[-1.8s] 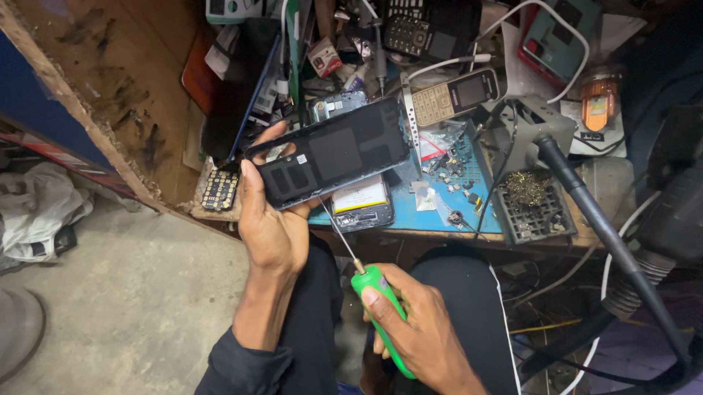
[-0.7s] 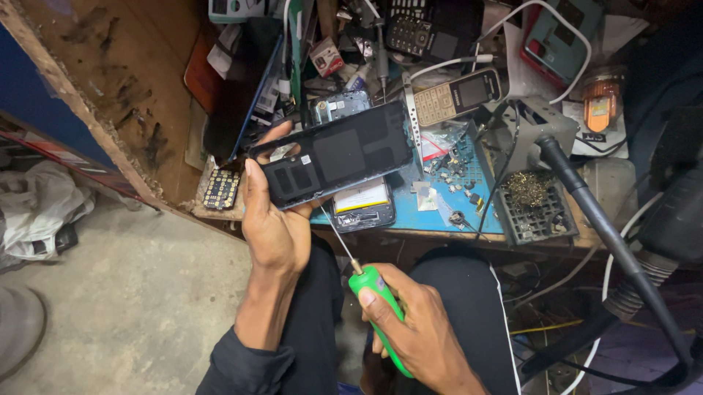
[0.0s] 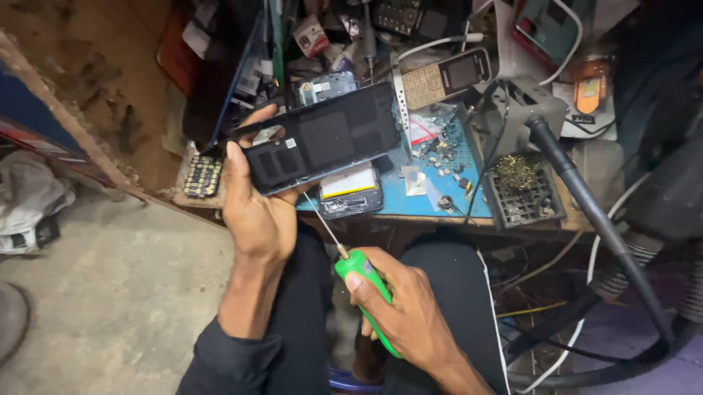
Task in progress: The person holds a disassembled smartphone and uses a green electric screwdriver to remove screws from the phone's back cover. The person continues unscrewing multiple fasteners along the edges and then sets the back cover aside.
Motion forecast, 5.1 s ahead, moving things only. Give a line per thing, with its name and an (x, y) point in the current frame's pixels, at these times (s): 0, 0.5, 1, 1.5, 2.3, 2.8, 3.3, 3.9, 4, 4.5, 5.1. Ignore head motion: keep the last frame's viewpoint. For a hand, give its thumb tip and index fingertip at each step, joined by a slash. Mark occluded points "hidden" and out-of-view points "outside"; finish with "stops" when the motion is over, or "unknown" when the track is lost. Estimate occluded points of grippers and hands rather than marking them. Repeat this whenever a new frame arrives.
black smartphone back cover: (316, 138) (317, 133) (311, 129) (301, 126) (306, 128) (306, 130) (315, 130) (320, 136) (319, 136) (289, 125) (293, 125)
green electric screwdriver: (369, 300) (397, 287) (407, 281) (389, 286) (380, 291) (377, 294) (408, 285) (413, 287) (412, 286) (388, 271) (383, 276)
left hand: (226, 146)/(267, 111) (225, 144)/(257, 107) (205, 150)/(249, 121) (207, 148)/(249, 110) (210, 148)/(253, 117) (213, 148)/(254, 116) (217, 148)/(260, 117) (220, 150)/(265, 119) (220, 151)/(264, 121) (190, 147)/(235, 112) (197, 144)/(239, 112)
right hand: (350, 278)/(344, 263) (373, 265)/(366, 256) (382, 257)/(371, 248) (365, 264)/(359, 254) (356, 271)/(353, 255) (355, 275)/(351, 258) (384, 267)/(378, 252) (389, 265)/(378, 252) (388, 263)/(376, 254) (361, 252)/(356, 245) (363, 252)/(356, 238)

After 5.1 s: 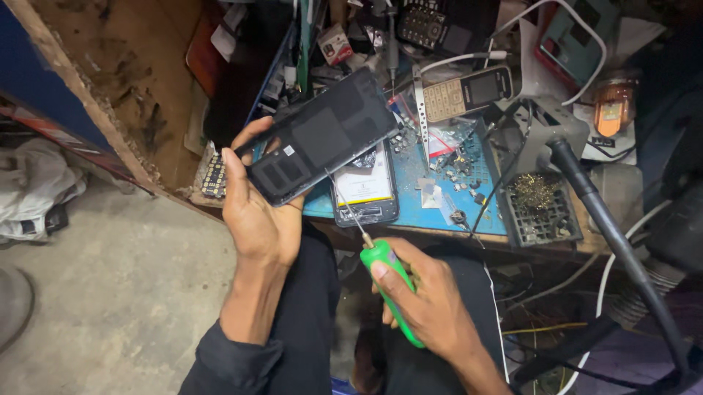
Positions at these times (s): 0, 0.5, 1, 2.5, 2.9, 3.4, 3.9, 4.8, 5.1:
black smartphone back cover: (315, 136) (325, 135) (325, 136) (327, 138) (328, 139) (327, 138) (326, 138) (358, 165) (398, 195)
green electric screwdriver: (393, 291) (388, 298) (386, 301) (383, 301) (383, 301) (383, 301) (385, 301) (393, 296) (395, 302)
left hand: (221, 149)/(264, 120) (229, 146)/(274, 117) (228, 148)/(273, 121) (230, 148)/(276, 122) (233, 150)/(277, 123) (229, 148)/(274, 121) (228, 148)/(273, 121) (300, 153)/(312, 137) (334, 174)/(358, 168)
right hand: (375, 266)/(368, 250) (370, 277)/(363, 258) (366, 280)/(360, 264) (362, 281)/(358, 263) (361, 282)/(357, 264) (363, 283)/(359, 264) (365, 284)/(360, 262) (382, 284)/(366, 250) (398, 288)/(365, 254)

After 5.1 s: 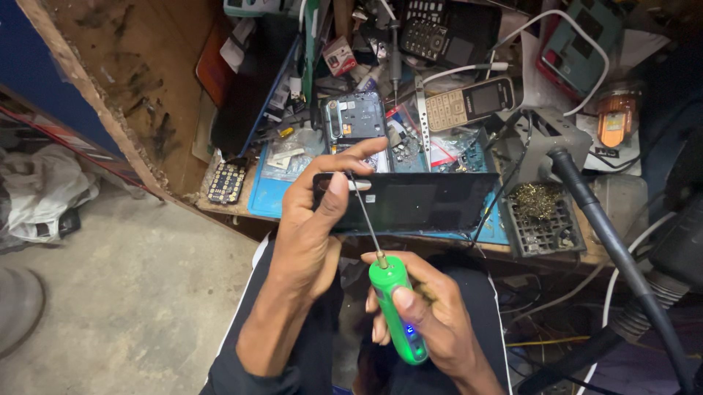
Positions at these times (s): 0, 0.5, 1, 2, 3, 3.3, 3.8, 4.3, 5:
black smartphone back cover: (402, 202) (402, 221) (389, 223) (393, 206) (400, 207) (371, 197) (398, 210) (410, 211) (416, 215)
green electric screwdriver: (398, 308) (399, 314) (399, 320) (426, 341) (435, 362) (413, 369) (423, 298) (436, 296) (437, 294)
left hand: (340, 180)/(362, 174) (351, 195)/(359, 196) (335, 190)/(341, 192) (332, 187)/(332, 188) (326, 181)/(320, 176) (291, 169)/(305, 170) (312, 174)/(335, 185) (309, 171)/(322, 199) (358, 190)/(361, 189)
right hand: (401, 294)/(369, 260) (408, 293)/(364, 268) (409, 288)/(356, 282) (429, 287)/(367, 308) (453, 330)/(386, 354) (421, 353)/(382, 335) (437, 268)/(398, 235) (464, 276)/(420, 233) (453, 280)/(425, 237)

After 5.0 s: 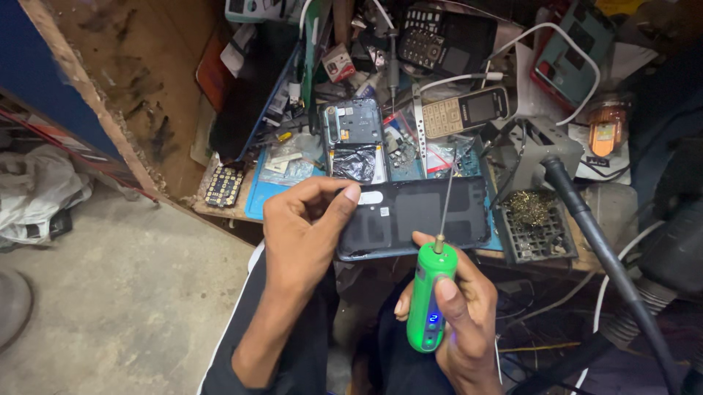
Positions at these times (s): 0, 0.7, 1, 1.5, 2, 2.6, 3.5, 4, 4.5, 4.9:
black smartphone back cover: (411, 218) (410, 218) (414, 213) (403, 197) (377, 179) (273, 152) (277, 155) stops
green electric screwdriver: (431, 296) (429, 296) (431, 296) (434, 292) (432, 292) (390, 312) (393, 312) (393, 313) (388, 314) (378, 317)
left hand: (354, 193)/(357, 192) (352, 187)/(373, 194) (349, 188)/(382, 199) (332, 199)/(364, 192) (369, 203)/(377, 238) (292, 169)/(319, 176) (298, 175)/(330, 191) (298, 174)/(315, 211) (301, 176)/(328, 200) (297, 179)/(328, 204)
right hand: (446, 283)/(419, 240) (442, 288)/(420, 238) (448, 283)/(422, 235) (454, 282)/(433, 229) (450, 282)/(428, 231) (387, 284)/(366, 259) (389, 275)/(367, 265) (384, 278)/(364, 268) (379, 281)/(360, 269) (369, 287)/(350, 270)

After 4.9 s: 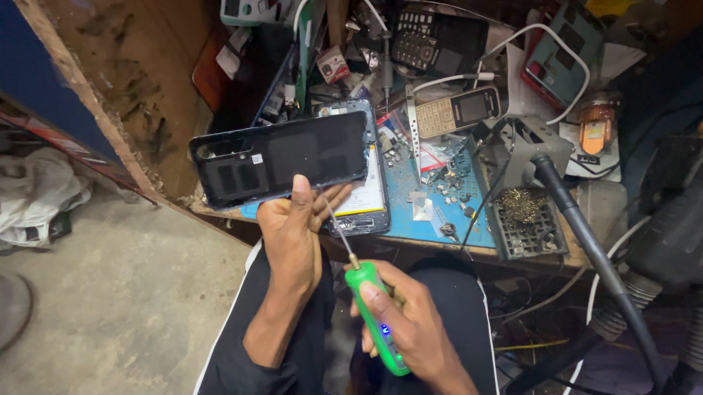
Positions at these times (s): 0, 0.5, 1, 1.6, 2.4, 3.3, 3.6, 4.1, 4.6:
green electric screwdriver: (377, 317) (379, 316) (384, 313) (384, 313) (383, 314) (388, 311) stops
left hand: (296, 181)/(326, 206) (290, 181)/(331, 182) (289, 182)/(329, 185) (290, 181)/(331, 191) (289, 181)/(332, 198) (293, 182)/(334, 193) (289, 179)/(330, 182) (288, 179)/(329, 185) (289, 180)/(328, 179)
right hand: (368, 288)/(349, 271) (371, 287)/(352, 272) (376, 281)/(358, 267) (376, 281)/(358, 267) (374, 283)/(358, 269) (378, 278)/(362, 264) (386, 277)/(368, 261) stops

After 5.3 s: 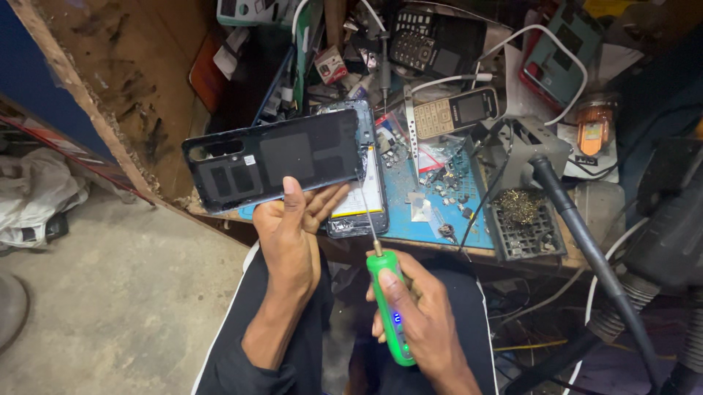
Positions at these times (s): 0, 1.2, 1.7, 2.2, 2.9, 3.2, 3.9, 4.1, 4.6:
left hand: (287, 182)/(328, 180) (293, 181)/(326, 201) (290, 183)/(329, 186) (286, 183)/(310, 222) (286, 180)/(327, 200) (285, 178)/(325, 201) (288, 182)/(321, 213) (289, 183)/(329, 188) (289, 181)/(329, 190)

